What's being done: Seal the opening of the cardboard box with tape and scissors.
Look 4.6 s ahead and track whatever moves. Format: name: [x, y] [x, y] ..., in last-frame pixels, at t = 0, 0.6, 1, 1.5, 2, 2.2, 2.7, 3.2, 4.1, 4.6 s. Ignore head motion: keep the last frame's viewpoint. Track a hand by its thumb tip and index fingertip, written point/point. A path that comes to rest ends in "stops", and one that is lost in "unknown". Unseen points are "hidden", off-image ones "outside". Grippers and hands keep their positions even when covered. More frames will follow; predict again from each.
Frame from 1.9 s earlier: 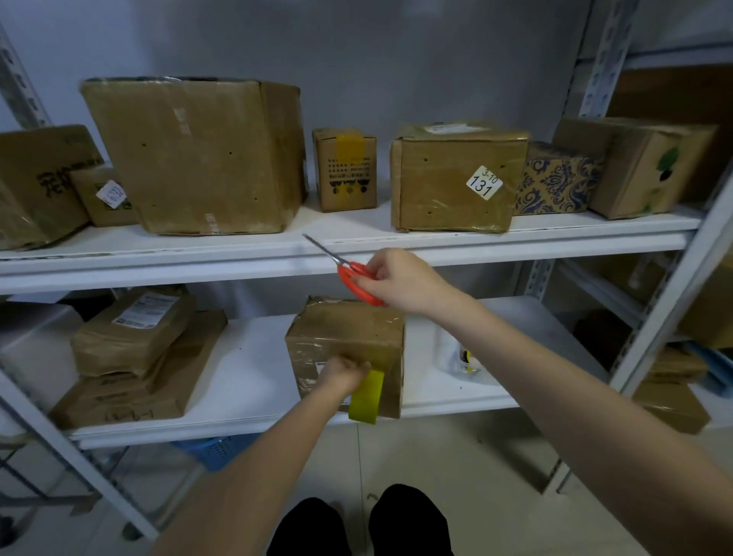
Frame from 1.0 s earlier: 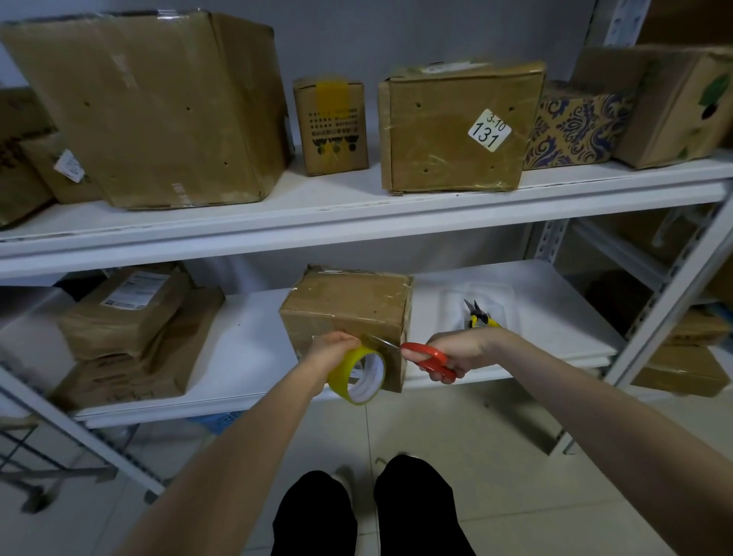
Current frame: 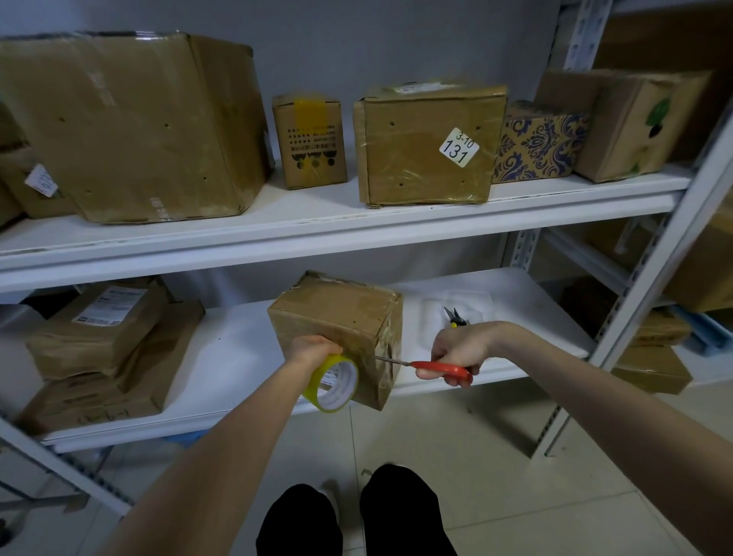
red-handled scissors: [433, 368] [391, 366] [405, 369] [339, 248] [304, 210] [316, 207] stops
yellow tape roll: [331, 383] [333, 385] [331, 381] [334, 381] [333, 383] [333, 383] [307, 390] [270, 364] [240, 371] [276, 370]
left hand: [342, 346]/[335, 346] [343, 352]/[339, 351] [340, 344]/[333, 344] [359, 351]/[344, 347] [362, 353]/[341, 350] [360, 350]/[340, 348] [326, 359]/[321, 362] [284, 322]/[281, 328] [260, 326]/[255, 331] [292, 328]/[288, 334]
right hand: [412, 373]/[443, 379] [368, 360]/[401, 379] [382, 368]/[420, 375] [329, 264]/[356, 256] [308, 181]/[305, 169] [308, 286]/[307, 289] [350, 344]/[352, 318] [389, 342]/[365, 322] [359, 328]/[336, 322] [306, 335]/[328, 323]

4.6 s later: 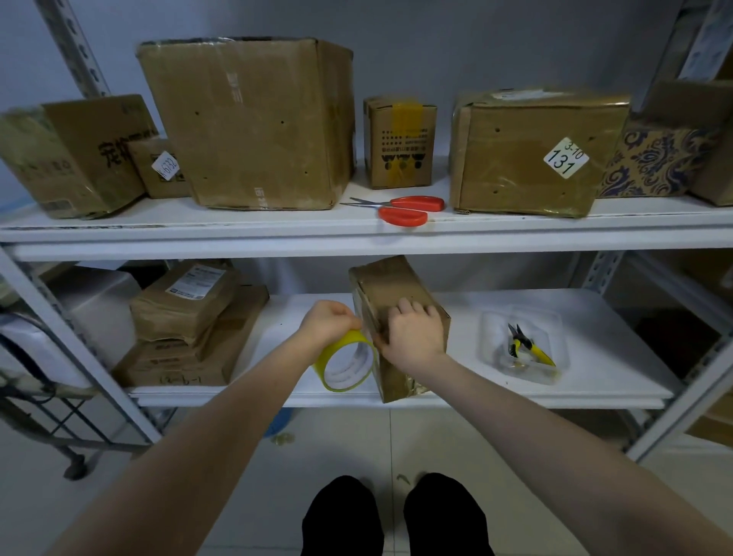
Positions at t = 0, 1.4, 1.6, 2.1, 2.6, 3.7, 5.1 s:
yellow tape roll: [345, 361] [386, 372] [391, 366] [360, 358] [375, 351] [381, 362] [385, 381]
small taped cardboard box with red writing: [397, 328] [389, 326] [389, 326] [389, 326] [389, 326] [387, 325] [372, 326]
left hand: [362, 323]/[359, 328] [391, 353]/[385, 358] [401, 343]/[386, 352] [391, 322]/[380, 317] [395, 313]/[379, 328] [397, 322]/[409, 324] [394, 351]/[394, 352]
right hand: [373, 331]/[395, 323] [407, 342]/[417, 359] [416, 327]/[429, 345] [415, 295]/[425, 314] [417, 298]/[427, 313] [424, 313]/[413, 306] [419, 311]/[411, 308]

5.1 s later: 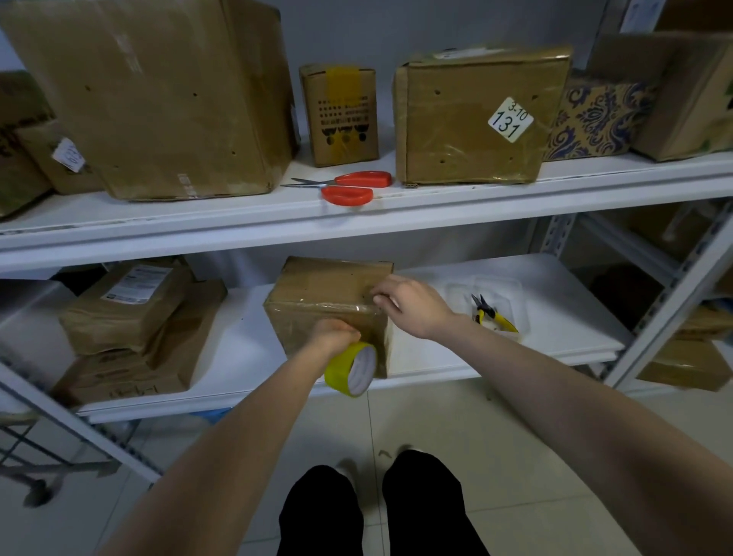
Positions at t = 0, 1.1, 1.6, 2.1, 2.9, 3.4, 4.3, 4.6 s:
red-handled scissors: [346, 186] [328, 190] [422, 348] [398, 333] [411, 332] [338, 185] [345, 185] [345, 185]
yellow tape roll: [350, 368] [350, 369] [352, 371] [345, 370] [315, 353] [319, 361] [296, 363] [305, 361]
small taped cardboard box with red writing: [331, 314] [334, 317] [334, 317] [334, 317] [334, 317] [334, 317] [340, 322] [355, 318]
left hand: [357, 336]/[358, 337] [362, 331]/[344, 329] [354, 339]/[354, 336] [353, 337]/[351, 335] [316, 317]/[326, 319] [332, 324]/[333, 329] [307, 323]/[305, 328] [317, 322]/[315, 324]
right hand: [378, 293]/[371, 291] [327, 205]/[348, 176] [399, 350]/[433, 368] [374, 334]/[407, 348] [392, 343]/[421, 346] [322, 183]/[356, 174] [366, 310]/[364, 301] [387, 301]/[384, 297]

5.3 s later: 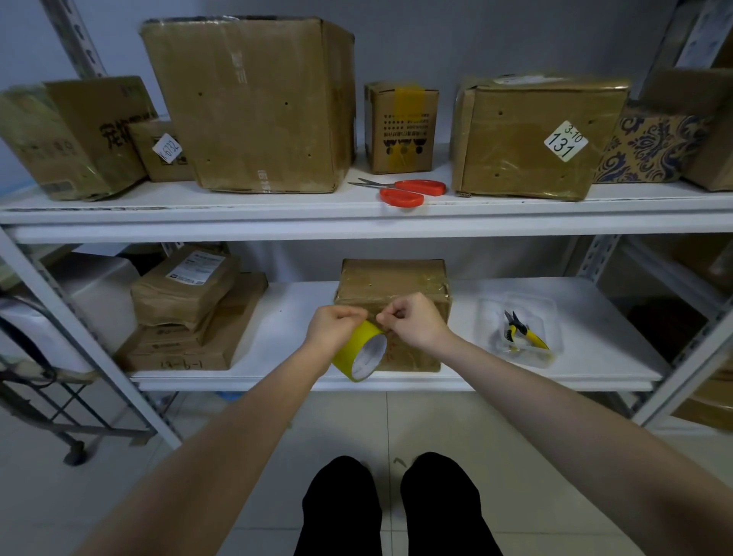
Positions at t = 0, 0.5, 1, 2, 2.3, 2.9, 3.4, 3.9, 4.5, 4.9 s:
yellow tape roll: [360, 350] [375, 388] [364, 360] [363, 332] [361, 334] [361, 335] [364, 334] [362, 350] [370, 362] [364, 361]
left hand: [364, 316]/[368, 311] [391, 361]/[377, 363] [379, 319]/[368, 325] [365, 296]/[343, 300] [362, 296]/[374, 297] [365, 298]/[372, 297] [360, 303]/[344, 313] [365, 314]/[357, 325] [367, 325]/[366, 336] [373, 325]/[362, 327]
right hand: [379, 317]/[382, 328] [403, 335]/[402, 341] [386, 287]/[388, 292] [370, 279]/[384, 281] [371, 277]/[381, 269] [376, 293]/[363, 277] [375, 290]/[372, 289] [365, 304]/[376, 292] [363, 304]/[376, 295] [373, 265]/[368, 264]

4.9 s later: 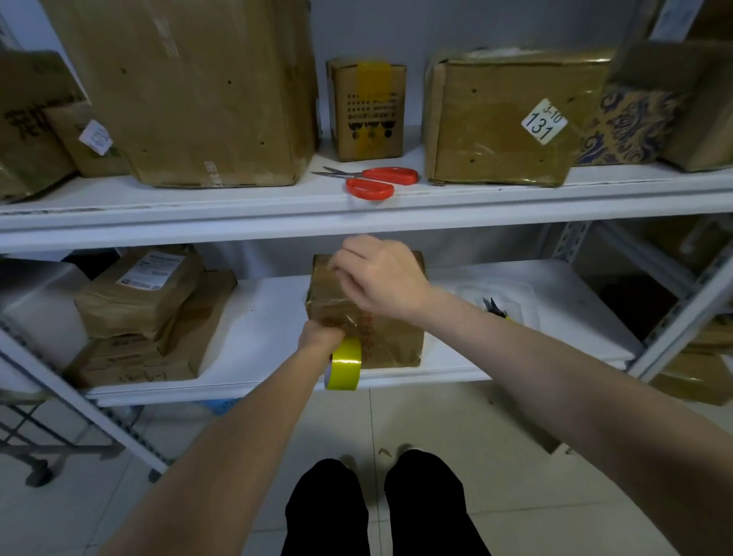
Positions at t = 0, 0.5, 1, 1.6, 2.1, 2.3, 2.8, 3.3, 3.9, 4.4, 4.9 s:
red-handled scissors: [370, 180] [363, 179] [369, 184] [405, 302] [396, 324] [392, 323] [403, 329] [374, 217] [365, 175] [386, 174] [386, 174]
yellow tape roll: [342, 363] [341, 354] [340, 356] [344, 360] [339, 360] [340, 359] [310, 365] [311, 356] [297, 358] [294, 363] [299, 378]
left hand: [350, 325]/[338, 327] [347, 310]/[335, 317] [350, 305]/[337, 312] [343, 315]/[336, 329] [344, 326]/[334, 328] [345, 326]/[332, 329] [324, 324]/[319, 331] [329, 312]/[322, 325] [313, 320]/[306, 327] [310, 328]/[312, 331] [316, 344]/[315, 347]
right hand: [344, 265]/[338, 264] [353, 182]/[386, 180] [359, 198]/[390, 185] [384, 309]/[413, 320] [373, 324]/[408, 337] [368, 325]/[405, 333] [377, 335]/[415, 339] [353, 236]/[382, 207] [368, 171]/[377, 175] [336, 282]/[339, 265] [390, 310]/[381, 291]

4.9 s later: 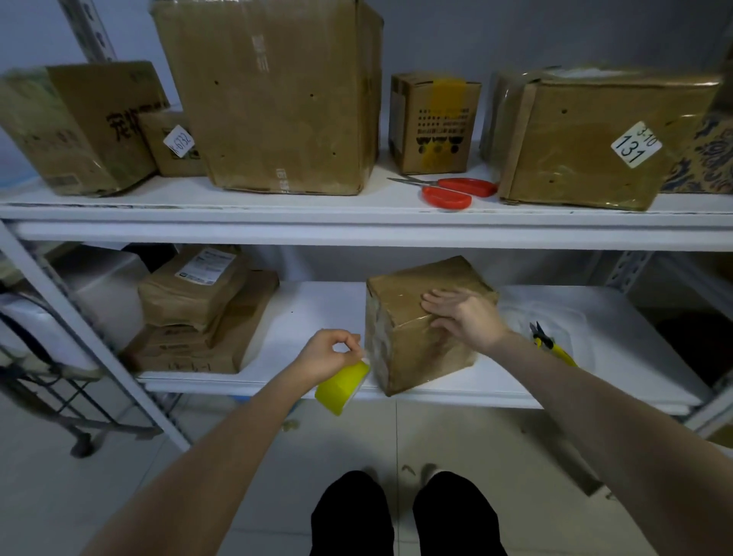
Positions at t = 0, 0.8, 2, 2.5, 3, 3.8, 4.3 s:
yellow tape roll: [341, 386] [355, 379] [377, 415] [366, 364] [362, 368] [358, 375] [351, 372]
small taped cardboard box with red writing: [426, 323] [451, 326] [443, 322] [415, 340] stops
left hand: [360, 354]/[359, 357] [370, 346]/[371, 348] [392, 386]/[393, 384] [372, 332]/[375, 334] [370, 338]/[373, 340] [365, 348]/[368, 349] [357, 344]/[354, 346]
right hand: [435, 326]/[426, 306] [453, 306]/[467, 306] [486, 285]/[506, 305] [475, 315]/[484, 309] [455, 331]/[454, 315] [398, 323]/[402, 300] [374, 321]/[371, 312]

